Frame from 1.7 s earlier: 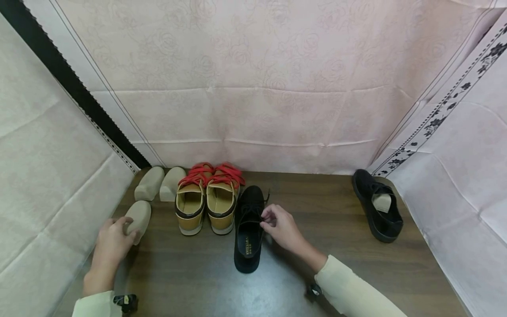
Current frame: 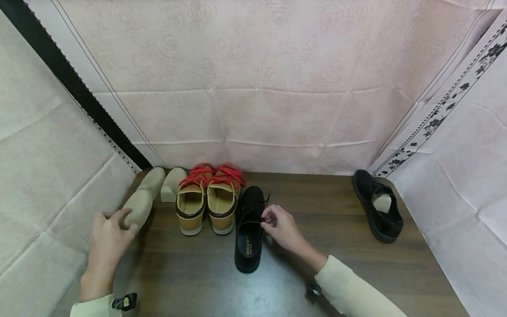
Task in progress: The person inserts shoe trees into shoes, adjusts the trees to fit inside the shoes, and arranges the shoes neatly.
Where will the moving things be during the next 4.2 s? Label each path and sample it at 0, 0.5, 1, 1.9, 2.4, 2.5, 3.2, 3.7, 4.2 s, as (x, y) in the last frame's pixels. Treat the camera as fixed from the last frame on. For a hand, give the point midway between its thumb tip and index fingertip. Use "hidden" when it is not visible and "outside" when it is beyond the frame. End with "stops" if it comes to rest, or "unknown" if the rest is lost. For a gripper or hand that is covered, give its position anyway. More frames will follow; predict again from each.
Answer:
beige foam shoe tree: (137, 210) (143, 203) (154, 199) (181, 198) (198, 203) (200, 205) (215, 212) (224, 222) (231, 228)
left hand: (129, 217) (135, 210) (147, 208) (172, 207) (189, 210) (190, 211) (205, 217) (213, 221) (220, 225)

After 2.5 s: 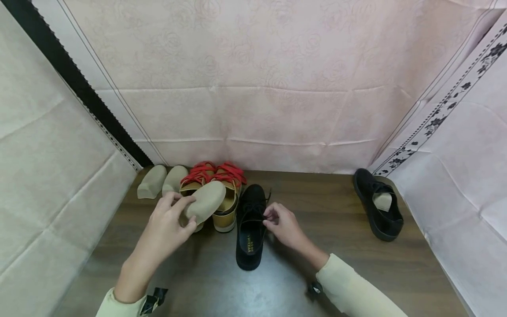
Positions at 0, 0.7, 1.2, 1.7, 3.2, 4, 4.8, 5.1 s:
beige foam shoe tree: (205, 202) (220, 210) (228, 221) (234, 227) (248, 235) (255, 233) (258, 231) (258, 230)
left hand: (193, 209) (207, 214) (215, 218) (223, 222) (242, 228) (254, 230) (259, 229) (260, 230)

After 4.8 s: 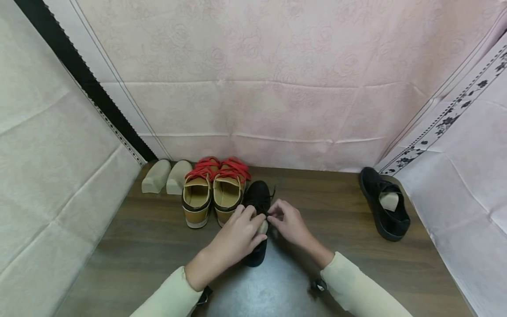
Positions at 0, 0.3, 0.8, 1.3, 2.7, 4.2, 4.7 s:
left hand: (264, 227) (265, 228) (263, 226) (262, 224) (260, 221) (260, 218) (259, 217)

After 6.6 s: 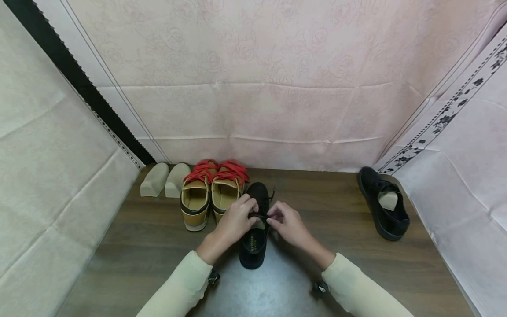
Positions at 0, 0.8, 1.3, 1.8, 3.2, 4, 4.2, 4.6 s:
beige foam shoe tree: (257, 224) (254, 223) (254, 223) (254, 223) (268, 223) (287, 221) (294, 219) (304, 218)
black lace-up shoe: (254, 225) (254, 226) (254, 226) (254, 226) (267, 226) (286, 224) (293, 223) (304, 221)
left hand: (256, 216) (251, 208) (245, 207) (242, 210) (246, 215) (259, 217) (261, 217) (268, 216)
right hand: (266, 218) (257, 243) (250, 258) (249, 256) (266, 253) (286, 250) (294, 249) (304, 247)

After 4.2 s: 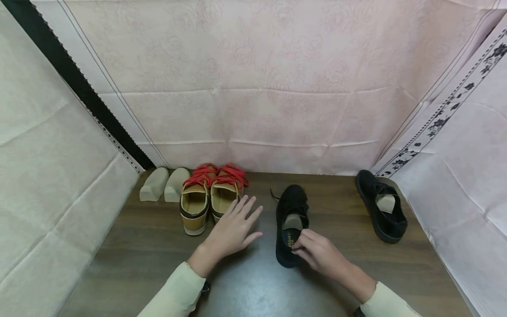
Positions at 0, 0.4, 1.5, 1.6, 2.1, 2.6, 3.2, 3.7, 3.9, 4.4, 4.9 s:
beige foam shoe tree: (292, 222) (303, 220) (325, 215) (328, 214) (339, 210) (348, 206) (355, 203) (358, 202) stops
black lace-up shoe: (292, 225) (302, 224) (323, 218) (326, 218) (337, 213) (345, 210) (350, 207) (353, 206) stops
left hand: (260, 220) (266, 219) (281, 217) (281, 217) unknown
right hand: (292, 252) (303, 249) (326, 241) (329, 240) (343, 235) (354, 230) (363, 227) (368, 226) stops

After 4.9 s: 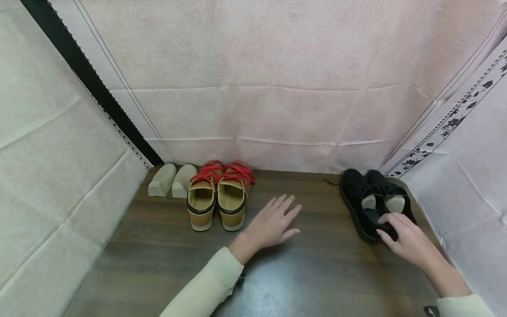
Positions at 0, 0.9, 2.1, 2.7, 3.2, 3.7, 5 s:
tan shoe with red laces: (234, 195) (234, 195) (234, 195) (234, 195) (234, 196) (235, 196) (254, 201)
left hand: (298, 218) (269, 211) (237, 213) (233, 214) (232, 214) (233, 214) (253, 220)
right hand: (378, 228) (344, 219) (299, 214) (281, 217) (274, 219) (273, 218) (277, 215)

